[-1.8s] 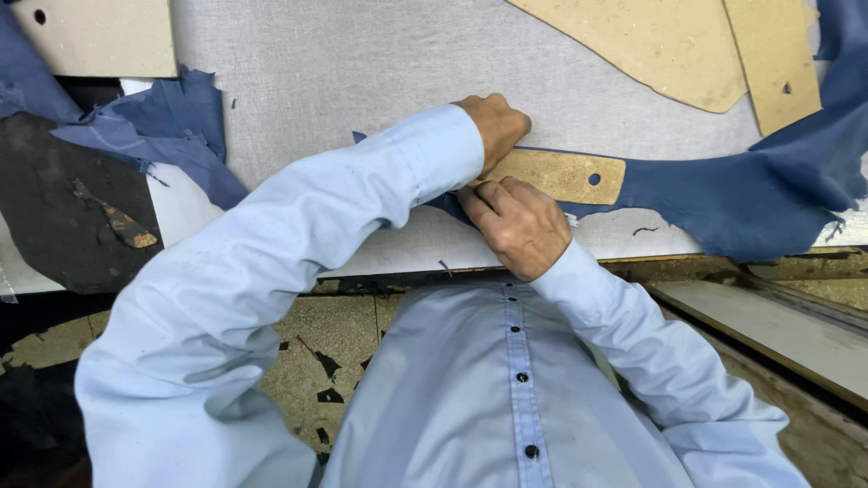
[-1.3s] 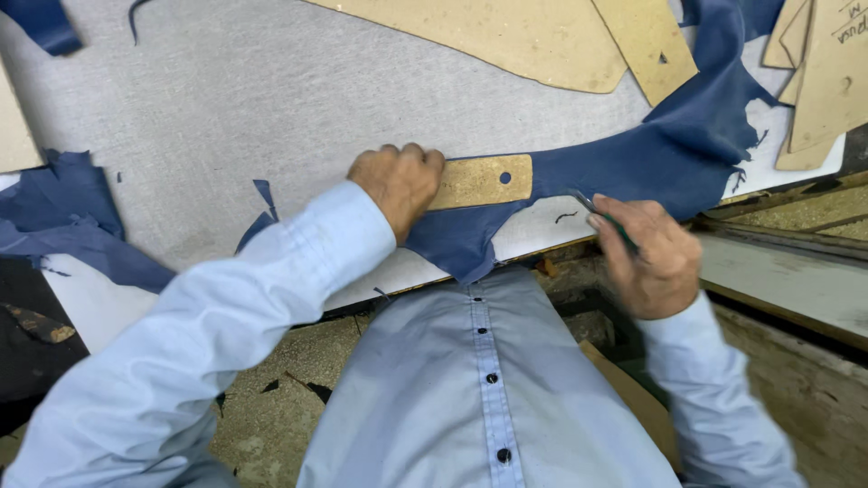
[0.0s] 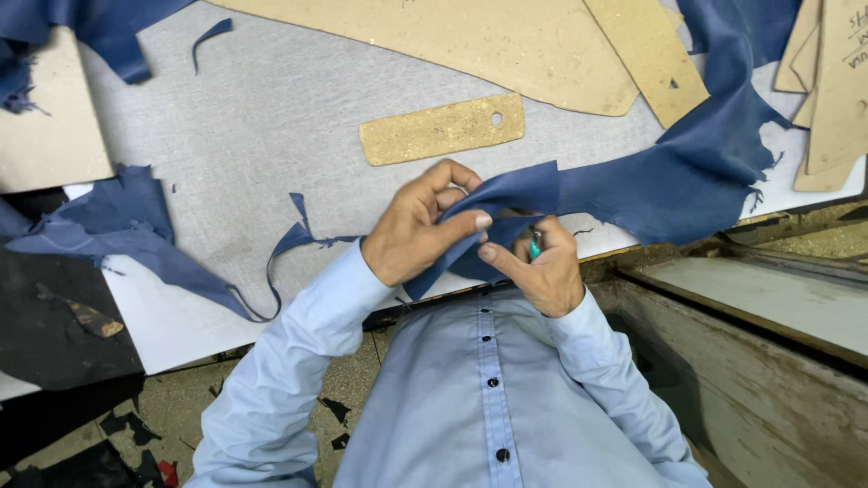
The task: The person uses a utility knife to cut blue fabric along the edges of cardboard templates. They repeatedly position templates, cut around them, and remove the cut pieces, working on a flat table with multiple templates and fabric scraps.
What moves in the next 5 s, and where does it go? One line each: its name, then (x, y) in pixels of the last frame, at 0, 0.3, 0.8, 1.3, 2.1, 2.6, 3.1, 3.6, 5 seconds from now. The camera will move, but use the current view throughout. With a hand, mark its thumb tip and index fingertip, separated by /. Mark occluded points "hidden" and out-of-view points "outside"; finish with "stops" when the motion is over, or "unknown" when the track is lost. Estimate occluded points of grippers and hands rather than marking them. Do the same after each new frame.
teal utility knife: (534, 248) (605, 258) (567, 273) (577, 271) (683, 281) (689, 273) (675, 206) (610, 223) (511, 333)
large ragged blue fabric piece: (692, 169) (692, 169) (692, 169) (692, 169) (662, 152) (676, 61) (507, 145) (480, 132) hidden
rectangular blue fabric strip: (495, 201) (334, 277) (79, 233) (9, 318) stops
small pointed blue fabric scrap: (486, 258) (546, 292) (521, 294) (506, 299) hidden hidden hidden hidden hidden
left hand: (481, 215)/(475, 201) (398, 265)/(399, 267) (159, 204)/(173, 187) (38, 290)/outside (585, 201)/(569, 175) (553, 275)/(540, 271) (234, 330)/(210, 337) (384, 271)/(351, 231) unknown
right hand: (493, 254)/(504, 230) (545, 266)/(538, 265) (532, 269)/(531, 264) (538, 263)/(540, 264) (652, 259)/(695, 231) (667, 235)/(677, 226) (658, 188)/(684, 152) (590, 218)/(606, 186) (474, 318)/(479, 302)

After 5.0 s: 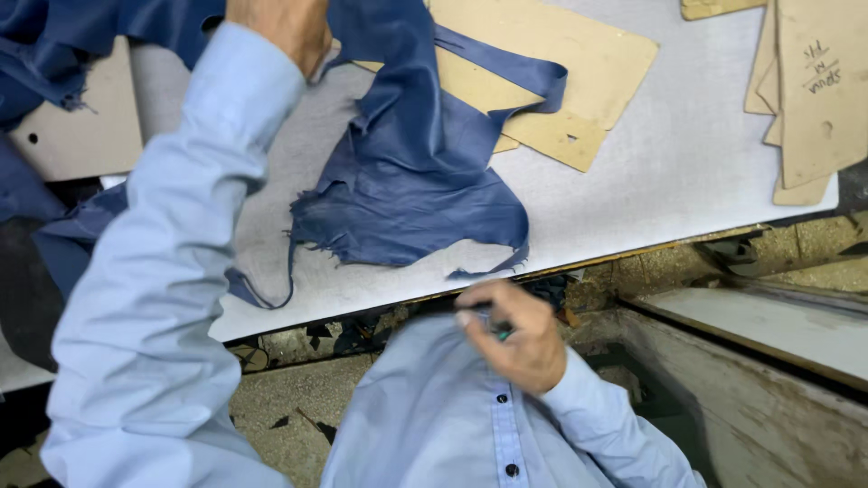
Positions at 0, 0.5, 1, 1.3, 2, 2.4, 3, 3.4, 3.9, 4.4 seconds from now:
teal utility knife: (502, 329) (535, 222) (562, 230) (545, 184) (553, 133) (532, 137) outside outside outside (844, 126)
short rectangular cardboard template with round hole: (503, 142) (503, 142) (503, 142) (503, 142) (503, 142) (421, 108) outside outside stops
large ragged blue fabric piece: hidden (402, 174) (403, 171) (410, 165) (356, 146) (228, 205) (238, 176) (227, 104) (370, 129) (373, 129)
long narrow cardboard template with triangular hole: (502, 106) (502, 106) (502, 106) (502, 106) (448, 67) (458, 64) outside outside stops
large long tapered cardboard template: (549, 57) (549, 57) (549, 57) (549, 57) (549, 57) (440, 19) outside outside outside outside
right hand: (466, 315)/(472, 300) (509, 218)/(526, 210) (528, 221)/(543, 213) (520, 177)/(531, 148) (485, 125)/(496, 79) (466, 145)/(471, 96) outside outside outside (772, 93)/(771, 80)

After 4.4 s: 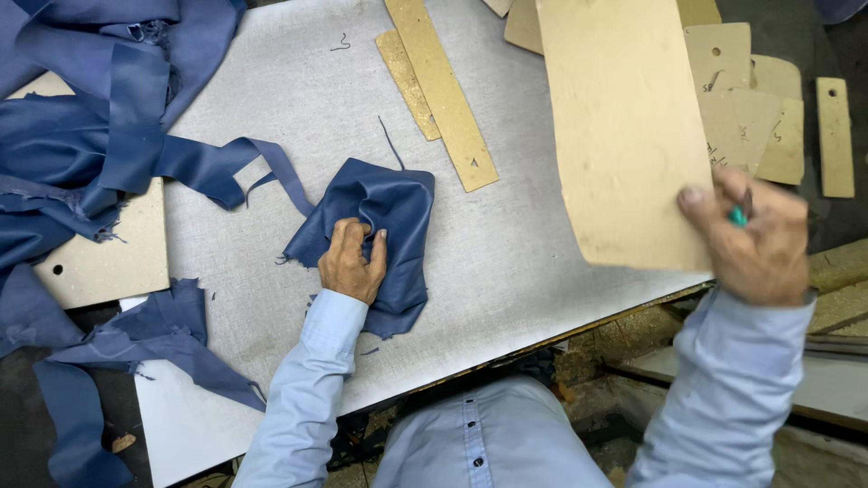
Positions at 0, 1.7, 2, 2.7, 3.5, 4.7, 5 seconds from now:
teal utility knife: (739, 213) outside outside (526, 382) (575, 53) (559, 211) (624, 248)
large ragged blue fabric piece: (373, 237) hidden (382, 253) (464, 364) (541, 185) (413, 217) (478, 234)
large long tapered cardboard template: (627, 122) outside outside hidden hidden hidden hidden
right hand: (683, 193)/(680, 183) outside outside (489, 398)/(486, 372) (570, 82)/(565, 74) (541, 200)/(552, 203) (590, 242)/(612, 236)

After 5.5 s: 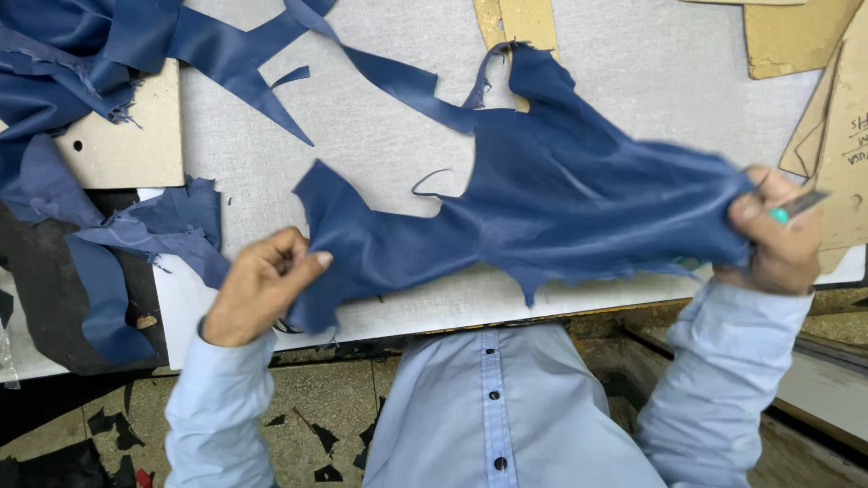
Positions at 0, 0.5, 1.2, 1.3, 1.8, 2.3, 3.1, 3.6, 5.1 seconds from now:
teal utility knife: (787, 211) (800, 224) (662, 301) (692, 276) (697, 221) (742, 159) (708, 188) stops
large ragged blue fabric piece: (549, 197) (618, 128) (552, 196) (553, 194) (580, 195) (549, 194) (553, 188) (552, 185) (569, 190)
left hand: (327, 253)/(303, 266) (288, 178)/(251, 166) (513, 273)/(500, 212) (539, 273)/(527, 200) (558, 282)/(531, 188) (613, 338)/(625, 245) (456, 228)/(420, 196) (441, 222)/(413, 200) (585, 279)/(588, 199)
right hand: (720, 188)/(714, 195) (764, 178)/(795, 155) (643, 280)/(652, 267) (661, 241)/(679, 227) (665, 202)/(685, 204) (700, 180)/(738, 152) (509, 231)/(522, 158) (478, 272)/(488, 191) (592, 291)/(613, 248)

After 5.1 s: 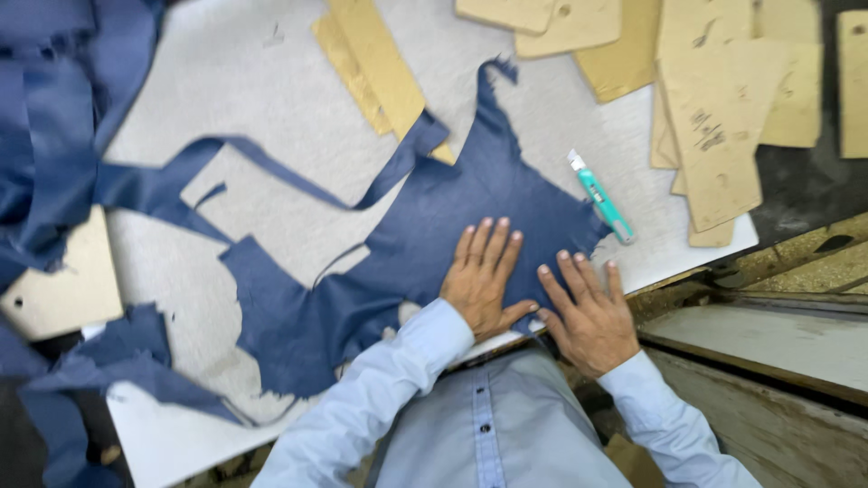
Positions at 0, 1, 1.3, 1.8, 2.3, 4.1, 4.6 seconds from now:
teal utility knife: (601, 198) (601, 198) (599, 197) (637, 175) stops
wide cardboard template with curved edge, marked SPUSA Bx2 M: (576, 24) (576, 24) (576, 24) (576, 24) (576, 24) hidden (661, 90)
left hand: (533, 303)/(512, 231) (495, 319)/(423, 254) (604, 301)/(549, 215) (498, 304)/(427, 245) (498, 372)/(433, 315) (435, 379)/(407, 362) (465, 319)/(423, 275)
right hand: (542, 313)/(546, 269) (606, 291)/(612, 271) (609, 235)/(618, 209) (650, 205)/(653, 185) (625, 98)/(656, 62) unknown

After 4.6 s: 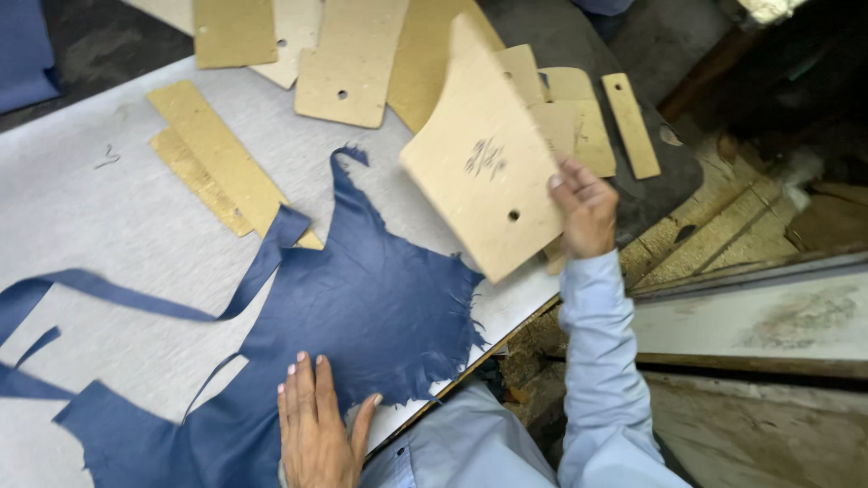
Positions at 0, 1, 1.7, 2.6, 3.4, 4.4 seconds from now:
wide cardboard template with curved edge, marked SPUSA Bx2 M: (486, 156) (482, 320) (472, 389) (354, 292) (314, 356) (345, 317)
left hand: (371, 399)/(318, 366) (405, 464)/(364, 427) (403, 457)/(376, 412) (276, 414)/(264, 395) (277, 406)/(269, 401) (266, 410)/(252, 413)
right hand: (552, 180)/(555, 155) (550, 286)/(546, 269) (510, 306)/(499, 293) (425, 252)/(422, 232) (391, 376)/(389, 350) (432, 273)/(436, 236)

